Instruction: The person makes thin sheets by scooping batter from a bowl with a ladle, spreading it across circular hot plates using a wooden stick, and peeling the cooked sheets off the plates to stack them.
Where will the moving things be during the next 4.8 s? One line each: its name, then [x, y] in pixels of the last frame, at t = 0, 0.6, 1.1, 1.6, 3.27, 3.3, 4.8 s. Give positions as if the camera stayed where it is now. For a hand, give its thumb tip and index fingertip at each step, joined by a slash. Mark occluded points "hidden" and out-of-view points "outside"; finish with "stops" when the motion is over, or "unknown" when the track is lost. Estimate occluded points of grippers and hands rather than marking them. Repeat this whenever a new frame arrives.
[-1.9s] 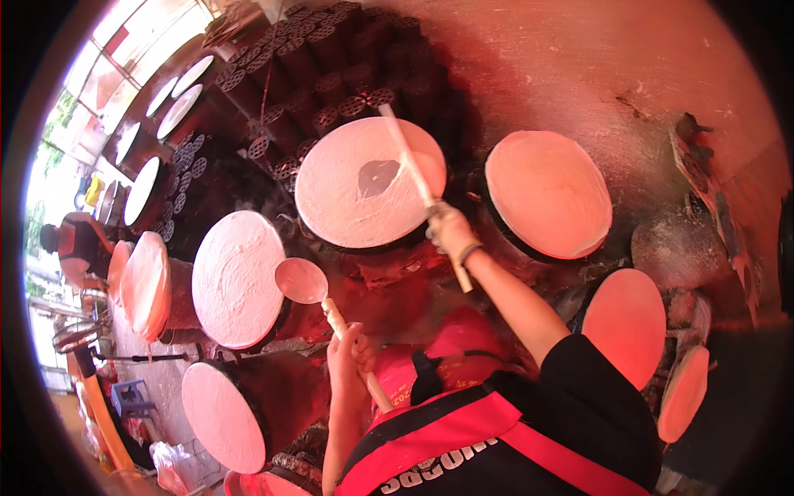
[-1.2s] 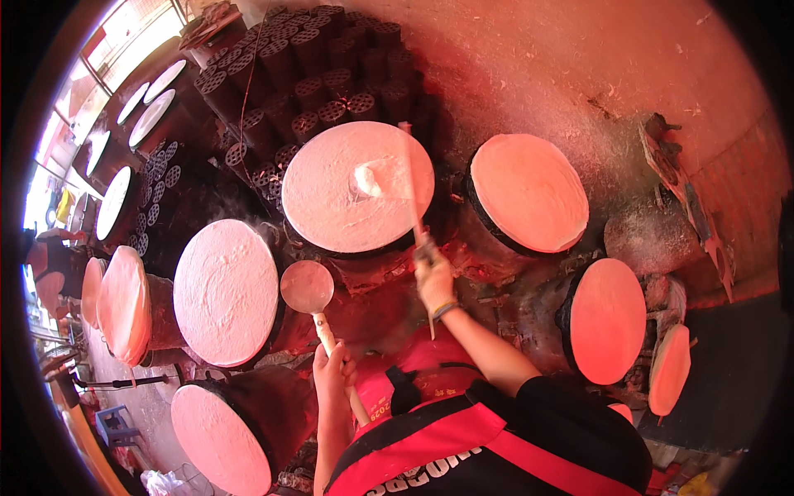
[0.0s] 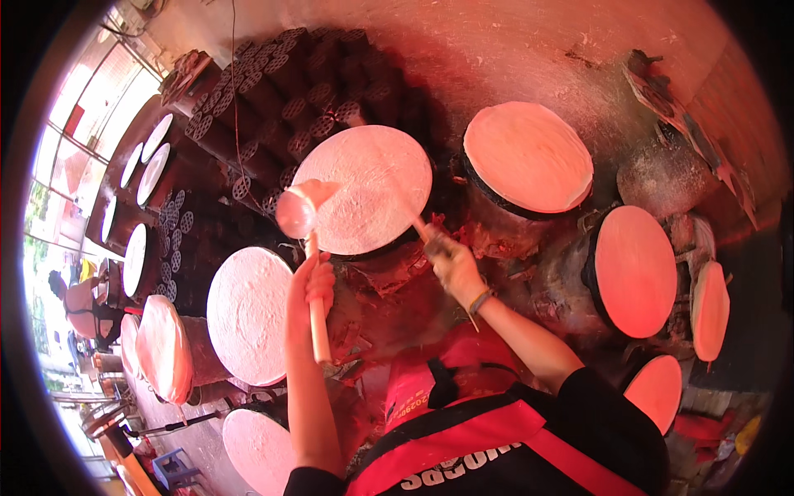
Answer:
ladle with wooden handle: [311, 254] [339, 343] [402, 301] [431, 235] outside outside outside
long flat wooden spreading stick: [418, 223] [381, 288] [468, 187] [644, 116] [410, 484] [400, 495] outside
thin round cooked sheet: [527, 156] [527, 156] [527, 155] [582, 117] hidden hidden hidden
left hand: [317, 252]/[323, 255] [340, 348]/[348, 347] [398, 316]/[411, 309] [433, 245]/[440, 244] outside outside outside
right hand: [427, 253]/[422, 244] [407, 307]/[404, 296] [494, 197]/[494, 192] [635, 135]/[634, 131] [450, 475]/[429, 467] [437, 483]/[417, 477] outside

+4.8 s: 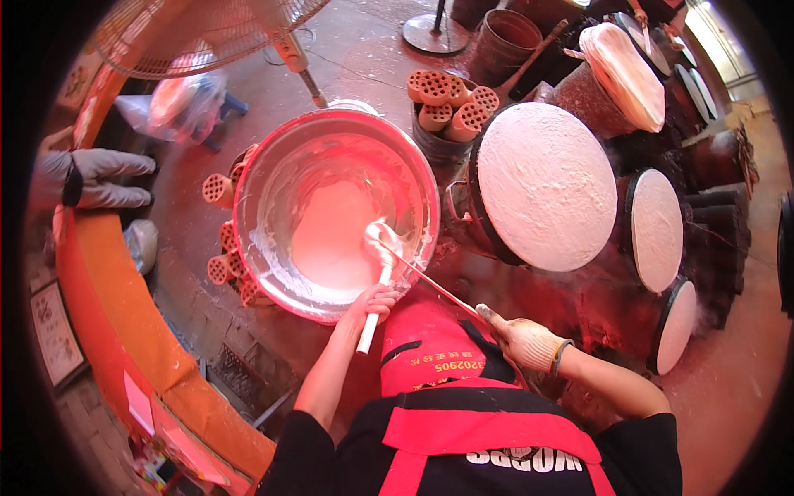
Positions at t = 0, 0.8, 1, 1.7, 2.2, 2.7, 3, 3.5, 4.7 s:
ladle with wooden handle: [383, 278] [185, 331] [268, 317] [656, 445] [628, 456] [658, 461] [673, 428] [658, 390] [639, 394]
long flat wooden spreading stick: [457, 301] [422, 276] [483, 314] [611, 471] [596, 478] [608, 454] [602, 458] [626, 441] [609, 457]
left hand: [387, 290]/[380, 293] [205, 332]/[198, 331] [279, 322]/[272, 326] [650, 449]/[645, 447] [626, 459]/[631, 456] [656, 466]/[653, 464] [667, 430]/[668, 428] [648, 399]/[649, 396] [630, 404]/[629, 401]
right hand: [499, 339]/[483, 304] [515, 312]/[495, 304] [539, 352]/[538, 344] [571, 489]/[574, 477] [592, 480]/[594, 477] [608, 453]/[605, 453] [602, 454]/[600, 454] [624, 443]/[622, 440] [604, 464]/[604, 458]

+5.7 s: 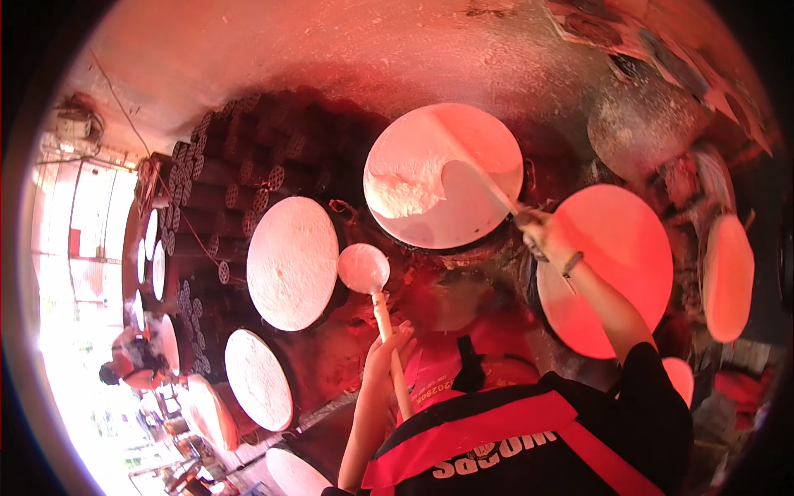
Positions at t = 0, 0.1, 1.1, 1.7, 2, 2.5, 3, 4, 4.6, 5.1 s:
ladle with wooden handle: [383, 320] [380, 319] [329, 380] [356, 362] [376, 346] [391, 332] [380, 328] [408, 230] [398, 337] [415, 391]
long flat wooden spreading stick: [506, 202] [481, 238] [397, 259] [447, 268] [470, 252] [470, 200] [506, 230] [455, 254] [446, 258] [400, 411]
left hand: [402, 334]/[402, 330] [396, 335]/[399, 330] [345, 397]/[348, 393] [372, 380]/[377, 368] [393, 363]/[397, 351] [413, 350]/[416, 344] [392, 340]/[392, 341] [426, 228]/[425, 232] [402, 336]/[407, 339] [425, 393]/[427, 397]
right hand: [523, 220]/[517, 212] [512, 257]/[505, 246] [394, 270]/[402, 258] [454, 296]/[453, 285] [474, 274]/[473, 267] [481, 212]/[480, 197] [492, 243]/[499, 229] [473, 275]/[471, 264] [472, 301]/[475, 281] [464, 298]/[463, 291]

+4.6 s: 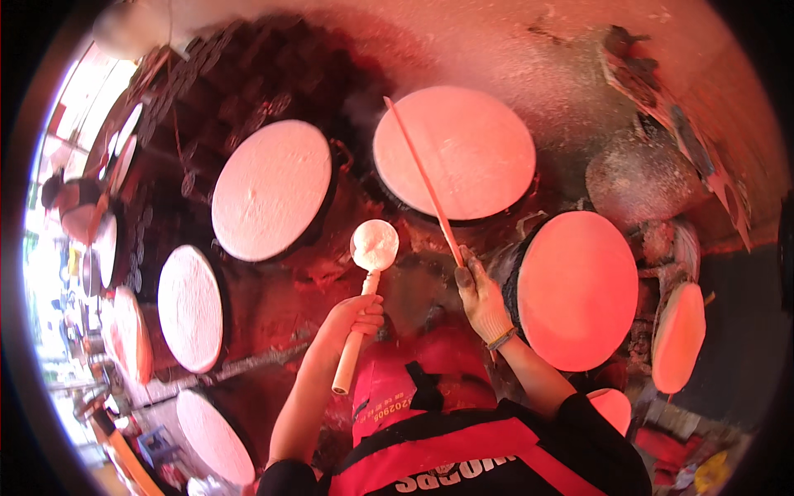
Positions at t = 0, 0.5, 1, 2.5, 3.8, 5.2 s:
ladle with wooden handle: [368, 291] [362, 359] [358, 368] [368, 364] [466, 407] [573, 334]
long flat wooden spreading stick: [444, 226] [340, 377] [329, 394] [336, 399] [621, 462] [655, 327]
thin round cooked sheet: [608, 409] [608, 409] [608, 409] [608, 409] [608, 409] [685, 346]
left hand: [373, 292]/[377, 297] [374, 363]/[374, 368] [367, 378]/[369, 376] [378, 376]/[378, 373] [456, 411]/[464, 412] [566, 347]/[564, 343]
right hand: [459, 275]/[463, 258] [430, 281]/[430, 274] [449, 235]/[446, 231] [452, 240]/[452, 237] [603, 476]/[608, 471] [652, 364]/[660, 360]

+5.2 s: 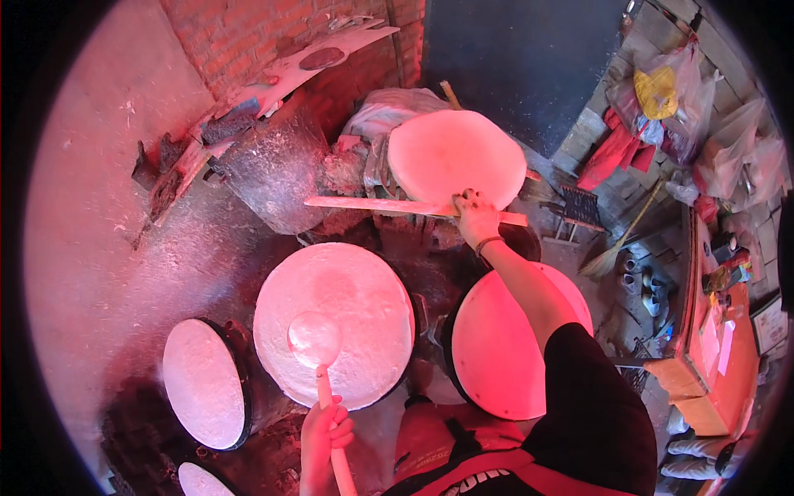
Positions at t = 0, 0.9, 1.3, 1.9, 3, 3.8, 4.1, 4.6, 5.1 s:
ladle with wooden handle: [325, 391] [556, 329] [564, 319] [439, 473] [453, 489] outside outside [412, 481] outside
long flat wooden spreading stick: [416, 208] [586, 367] [578, 343] [540, 342] [570, 354] [563, 332] [566, 396] [553, 440] [434, 343]
left hand: [331, 406]/[336, 397] [554, 350]/[548, 344] [566, 327]/[555, 322] [455, 473]/[450, 482] [464, 479]/[463, 475] outside/[478, 492] outside/[469, 489] [429, 485]/[425, 473] outside
right hand: [462, 216]/[460, 202] [590, 405]/[590, 389] [571, 368]/[576, 349] [538, 355]/[536, 340] [570, 356]/[564, 343] [578, 344]/[567, 339] [594, 400]/[580, 394] [568, 462]/[558, 452] [429, 365]/[429, 354]

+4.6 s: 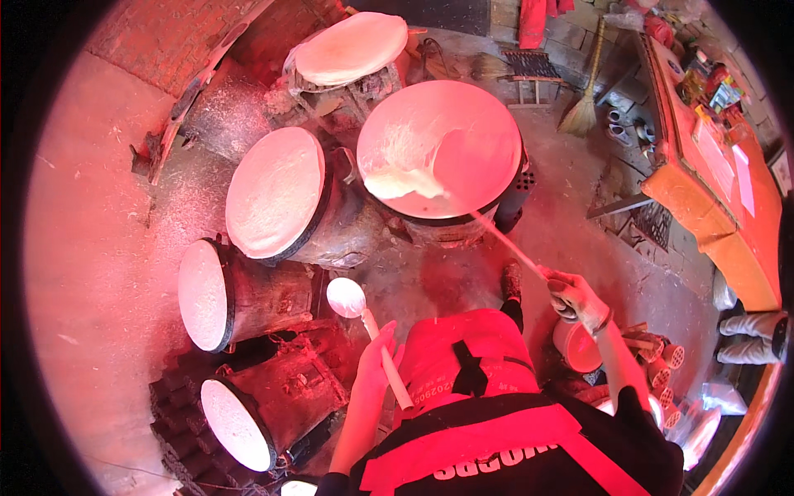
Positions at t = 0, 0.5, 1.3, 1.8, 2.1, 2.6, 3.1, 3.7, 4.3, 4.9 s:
ladle with wooden handle: [372, 330] [336, 410] [352, 381] [378, 357] [398, 337] [406, 318] [404, 300] [412, 297] [420, 216] [381, 318]
long flat wooden spreading stick: [515, 252] [367, 182] [402, 228] [442, 231] [493, 219] [514, 160] [464, 190] [500, 188] [460, 230] [514, 206]
left hand: [388, 332]/[390, 323] [355, 410]/[353, 398] [369, 386]/[369, 372] [396, 360]/[396, 348] [418, 341]/[416, 329] [430, 323]/[430, 318] [417, 313]/[418, 310] [424, 305]/[425, 304] [427, 213]/[428, 219] [392, 321]/[393, 322]
right hand: [546, 281]/[532, 272] [368, 203]/[370, 197] [407, 243]/[406, 235] [460, 250]/[452, 245] [501, 225]/[491, 225] [514, 172]/[507, 164] [478, 201]/[477, 190] [505, 192]/[503, 183] [479, 255]/[474, 246] [526, 251]/[521, 232]

